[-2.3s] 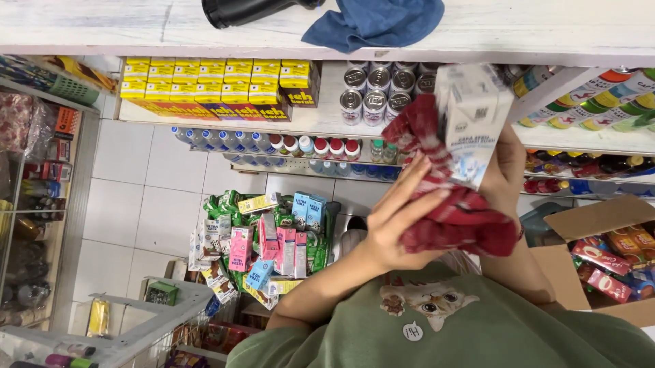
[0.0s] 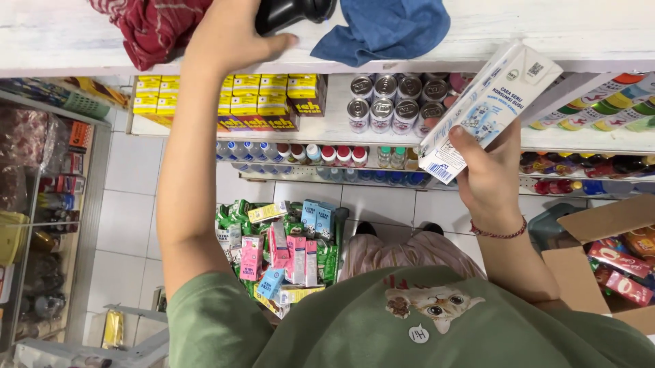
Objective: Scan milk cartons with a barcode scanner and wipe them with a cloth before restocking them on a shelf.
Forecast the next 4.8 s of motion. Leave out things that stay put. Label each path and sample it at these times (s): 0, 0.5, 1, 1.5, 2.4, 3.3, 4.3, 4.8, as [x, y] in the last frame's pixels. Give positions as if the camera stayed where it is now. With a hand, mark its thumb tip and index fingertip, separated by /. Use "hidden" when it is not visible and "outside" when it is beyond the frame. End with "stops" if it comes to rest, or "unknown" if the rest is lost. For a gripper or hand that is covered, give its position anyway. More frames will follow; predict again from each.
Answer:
black barcode scanner: [292, 12] [392, 153] [364, 101] outside [232, 2] stops
white Ultra Milk carton: [491, 110] [544, 95] [543, 101] [540, 119] outside outside hidden hidden
left hand: [292, 41]/outside [370, 198]/[366, 173] [354, 160]/[333, 104] [249, 49]/outside outside outside [604, 65]/outside [312, 235]/[294, 226]
right hand: [454, 130]/[477, 90] [497, 108]/[537, 79] [495, 116]/[524, 86] [523, 153]/[517, 92] outside outside outside [315, 197]/[300, 180]

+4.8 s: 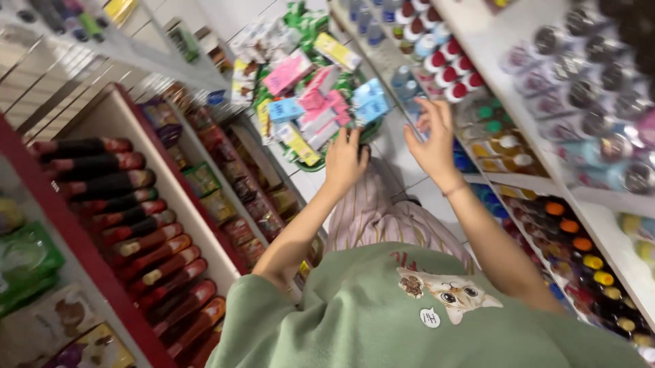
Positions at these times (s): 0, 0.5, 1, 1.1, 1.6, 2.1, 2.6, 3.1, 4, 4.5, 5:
white Ultra Milk carton with brown print: hidden [267, 58] [267, 58] [267, 58] [266, 50] [295, 51] [445, 98] outside outside outside outside
left hand: [365, 150]/[360, 127] [283, 96]/[271, 89] [285, 81]/[271, 66] [280, 80]/[273, 67] [276, 67]/[268, 56] [293, 85]/[281, 77] [404, 137]/[417, 73] outside unknown
right hand: [410, 126]/[419, 98] [333, 110]/[330, 91] [302, 81]/[302, 67] [300, 80]/[300, 69] [295, 68]/[300, 67] [303, 60]/[308, 45] [429, 136]/[479, 85] outside outside outside outside

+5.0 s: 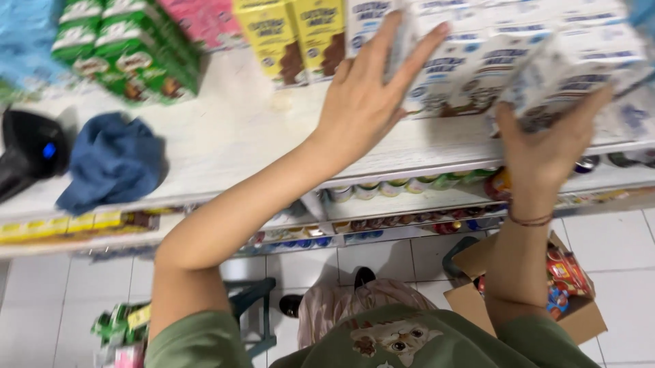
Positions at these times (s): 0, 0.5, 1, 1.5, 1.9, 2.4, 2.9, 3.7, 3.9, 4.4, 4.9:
black barcode scanner: [29, 151] [29, 151] [29, 151] [29, 151] [29, 151] [29, 151] [29, 151] [86, 178] [124, 269] [114, 307] [129, 307]
white Ultra Milk carton: hidden hidden [141, 328] [141, 328] [137, 328] [124, 324] [170, 253] [176, 189] [197, 185] [224, 185] [244, 186]
left hand: [397, 98]/[435, 42] [280, 258]/[279, 246] [189, 349]/[167, 352] [172, 346]/[149, 341] [154, 345]/[138, 352] [146, 347]/[149, 333] [94, 252]/[77, 237] [103, 216]/[87, 193] [129, 303]/[131, 273] [128, 353]/[141, 292] [131, 361]/[139, 326]
right hand: [506, 116]/[605, 91] [440, 171]/[444, 162] [192, 307]/[170, 301] [171, 326]/[155, 329] [165, 331]/[151, 331] [144, 317]/[139, 301] [184, 261]/[183, 238] [200, 192]/[204, 173] [227, 186]/[224, 160] [267, 191]/[240, 145] [289, 183]/[256, 144]

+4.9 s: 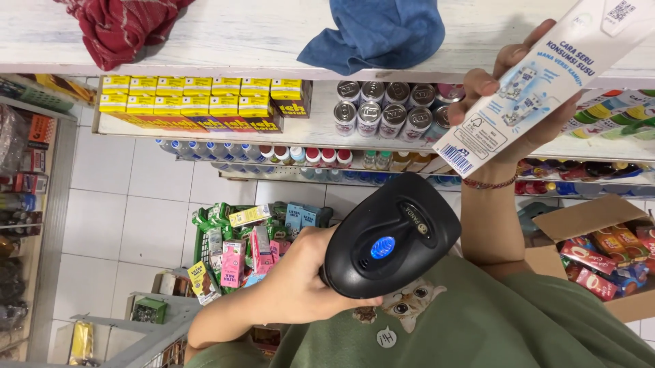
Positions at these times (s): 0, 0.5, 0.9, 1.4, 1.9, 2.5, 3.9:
black barcode scanner: [389, 237] outside outside outside outside outside hidden
white Ultra Milk carton: [537, 90] [527, 91] [552, 110] outside outside outside hidden
left hand: [379, 304]/[376, 263] [259, 18]/outside [259, 28]/outside [609, 68]/outside outside outside [316, 300]/[299, 297]
right hand: [576, 96]/[550, 30] [561, 104]/[505, 67] [539, 124]/[546, 75] [637, 60]/outside outside outside [305, 250]/[283, 241]

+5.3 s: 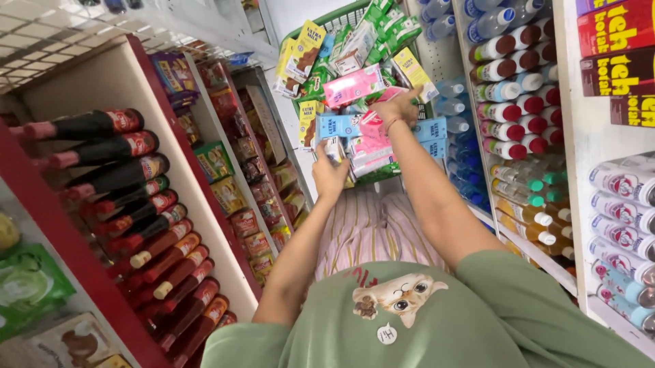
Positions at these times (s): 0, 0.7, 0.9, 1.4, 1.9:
pink Ultra Milk carton: [377, 114] [428, 95] [445, 123] [491, 136] outside
left hand: [347, 159]/[326, 141] [382, 120]/[392, 99] [402, 116]/[407, 89] [442, 141]/[474, 108] [496, 284]/[512, 258]
right hand: [370, 105]/[425, 81] [424, 95]/[432, 85] [447, 117]/[444, 109] [527, 132]/[469, 135] outside

